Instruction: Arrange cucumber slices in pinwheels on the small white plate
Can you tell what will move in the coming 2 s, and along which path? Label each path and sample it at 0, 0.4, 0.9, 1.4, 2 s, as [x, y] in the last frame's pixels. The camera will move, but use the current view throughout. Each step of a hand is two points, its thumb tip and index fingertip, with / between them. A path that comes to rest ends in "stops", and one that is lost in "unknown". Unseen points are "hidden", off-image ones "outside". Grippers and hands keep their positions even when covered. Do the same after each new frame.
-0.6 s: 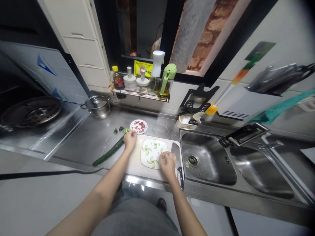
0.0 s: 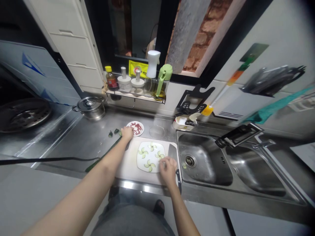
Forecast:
small red garnish piece: hidden hidden [136, 129] [141, 136] [147, 150]
left hand: [133, 130]/[132, 131] [134, 131]/[133, 132] [137, 129]/[137, 129] [142, 134]/[141, 134] [147, 151]/[147, 151]
right hand: [162, 162]/[160, 163] [163, 162]/[161, 163] [162, 161]/[161, 162] [158, 154]/[156, 155] [151, 152]/[149, 151]

